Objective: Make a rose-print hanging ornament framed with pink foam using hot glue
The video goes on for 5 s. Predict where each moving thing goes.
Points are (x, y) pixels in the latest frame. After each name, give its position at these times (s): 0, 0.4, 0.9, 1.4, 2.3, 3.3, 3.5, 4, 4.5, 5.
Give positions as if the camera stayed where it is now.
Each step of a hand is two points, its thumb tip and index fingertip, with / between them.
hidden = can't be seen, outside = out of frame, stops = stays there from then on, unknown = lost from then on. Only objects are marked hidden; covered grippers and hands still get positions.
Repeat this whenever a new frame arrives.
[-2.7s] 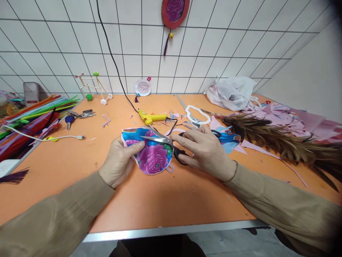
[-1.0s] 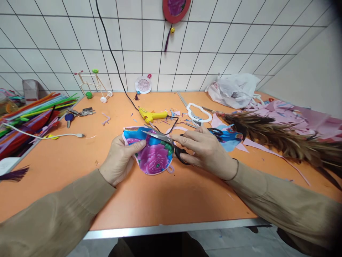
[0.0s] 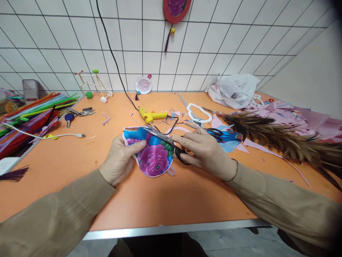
rose-print fabric ornament with tassel: (150, 152) (150, 152) (149, 151) (147, 149) (147, 150) (142, 154) (142, 157) (144, 159) (145, 162) (147, 165)
black-handled scissors: (169, 141) (169, 140) (170, 141) (170, 141) (177, 134) (195, 122) (188, 125) (186, 122) stops
left hand: (151, 140)/(147, 137) (152, 140)/(147, 137) (150, 140)/(146, 137) (148, 139)/(145, 135) (145, 135)/(145, 132) (140, 129)/(137, 136) (140, 131)/(137, 140) (142, 132)/(140, 141) (143, 134)/(141, 143) (144, 134)/(141, 148)
right hand: (179, 146)/(169, 139) (179, 147)/(169, 141) (178, 147)/(170, 143) (178, 147)/(171, 142) (178, 146)/(174, 135) (188, 126)/(190, 124) (185, 128)/(188, 129) (184, 128)/(191, 128) (185, 127)/(187, 122) (187, 127)/(186, 126)

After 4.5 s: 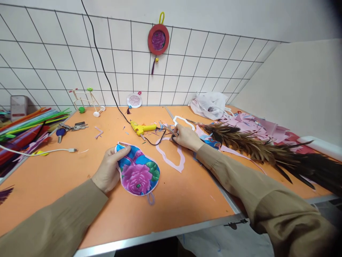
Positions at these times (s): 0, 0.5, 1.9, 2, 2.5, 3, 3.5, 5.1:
rose-print fabric ornament with tassel: (137, 171) (139, 174) (142, 185) (143, 185) (143, 185) (142, 189) (143, 188) (128, 136)
left hand: (135, 146)/(133, 154) (135, 146)/(133, 159) (150, 163)/(142, 170) (150, 163)/(143, 170) (150, 164)/(141, 173) (151, 166)/(138, 175) (154, 168)/(144, 174) unknown
right hand: (173, 138)/(174, 133) (175, 138)/(174, 137) (148, 153)/(153, 161) (154, 144)/(161, 154) (146, 145)/(148, 148) (135, 156)/(139, 159) (137, 155)/(141, 157) (145, 132)/(150, 135)

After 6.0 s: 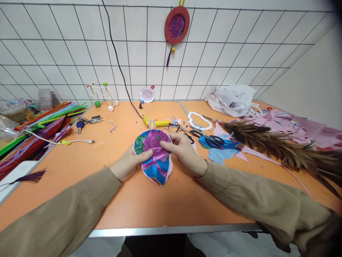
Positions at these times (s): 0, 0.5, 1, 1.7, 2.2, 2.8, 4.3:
rose-print fabric ornament with tassel: (154, 156) (146, 146) (149, 152) (144, 147) (148, 151) (152, 152) (148, 153)
pink foam frame: (185, 154) (185, 154) (181, 155) (182, 161) (183, 162) (187, 150) (212, 136)
left hand: (157, 150)/(159, 144) (149, 141)/(149, 140) (149, 143)/(150, 139) (145, 139)/(146, 135) (150, 142)/(151, 140) (154, 143)/(156, 142) (145, 146)/(150, 144)
right hand: (158, 143)/(158, 145) (189, 147)/(187, 145) (185, 182)/(181, 174) (179, 165)/(183, 168) (190, 148)/(190, 149) (197, 137)/(201, 137) (200, 118)/(203, 116)

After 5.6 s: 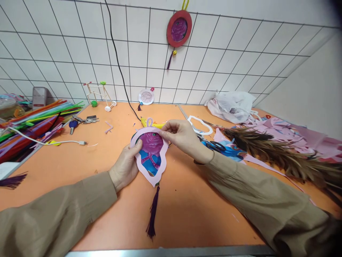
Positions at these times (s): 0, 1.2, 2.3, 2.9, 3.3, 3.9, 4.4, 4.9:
rose-print fabric ornament with tassel: (150, 152) (153, 156) (152, 156) (151, 161) (152, 161) (152, 161) (149, 159) (149, 157)
pink foam frame: (150, 155) (153, 159) (152, 159) (152, 165) (153, 165) (152, 165) (150, 162) (149, 160)
left hand: (146, 138)/(152, 138) (150, 140)/(156, 143) (150, 141)/(155, 144) (148, 140)/(148, 145) (147, 140)/(147, 145) (145, 138)/(147, 146) (143, 137)/(143, 145) (141, 136)/(140, 144)
right hand: (156, 131)/(162, 136) (161, 126)/(166, 131) (155, 137)/(157, 140) (153, 141)/(157, 145) (154, 139)/(157, 145) (154, 137)/(158, 145) stops

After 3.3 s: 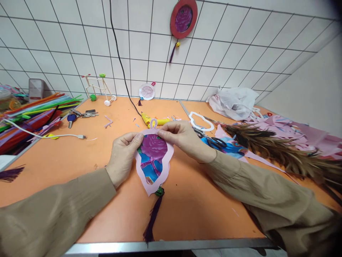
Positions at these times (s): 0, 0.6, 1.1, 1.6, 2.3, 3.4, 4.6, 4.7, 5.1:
rose-print fabric ornament with tassel: (153, 156) (153, 155) (150, 154) (149, 152) (149, 145) (166, 105) (170, 108) stops
pink foam frame: (154, 159) (153, 159) (150, 156) (150, 155) (150, 147) (168, 107) (171, 110) stops
left hand: (149, 134)/(148, 140) (147, 132)/(148, 140) (144, 131)/(143, 139) (142, 130)/(141, 138) (142, 121)/(141, 131) (163, 66)/(156, 91) (179, 65)/(171, 81) (180, 66)/(171, 80) (179, 66)/(169, 88)
right hand: (155, 133)/(158, 140) (156, 131)/(160, 139) (156, 132)/(161, 139) (156, 130)/(159, 137) (157, 123)/(163, 131) (173, 68)/(178, 83) (173, 71)/(179, 84) stops

